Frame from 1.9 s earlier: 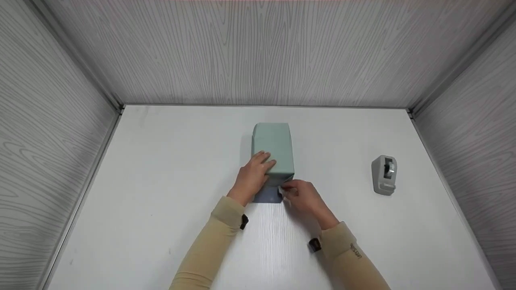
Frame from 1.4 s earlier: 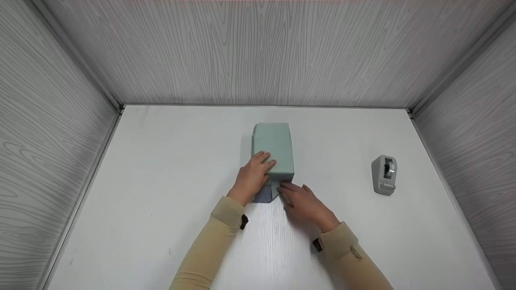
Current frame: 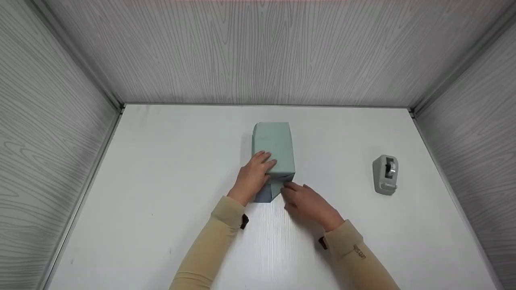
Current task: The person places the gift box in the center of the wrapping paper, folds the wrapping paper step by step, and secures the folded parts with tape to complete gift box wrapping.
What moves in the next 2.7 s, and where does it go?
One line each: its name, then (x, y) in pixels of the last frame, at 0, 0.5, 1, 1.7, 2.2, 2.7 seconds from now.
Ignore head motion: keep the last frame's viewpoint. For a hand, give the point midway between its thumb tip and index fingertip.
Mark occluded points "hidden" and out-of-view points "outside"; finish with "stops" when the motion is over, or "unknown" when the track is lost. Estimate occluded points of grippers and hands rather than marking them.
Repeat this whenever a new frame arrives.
right hand: (281, 193) (279, 197) (269, 212) (274, 204) (268, 208) unknown

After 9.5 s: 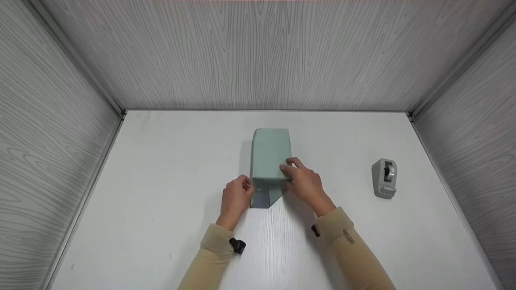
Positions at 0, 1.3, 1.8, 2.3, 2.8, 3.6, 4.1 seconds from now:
left hand: (249, 182) (247, 193) (247, 195) (247, 195) (250, 193) (260, 185) unknown

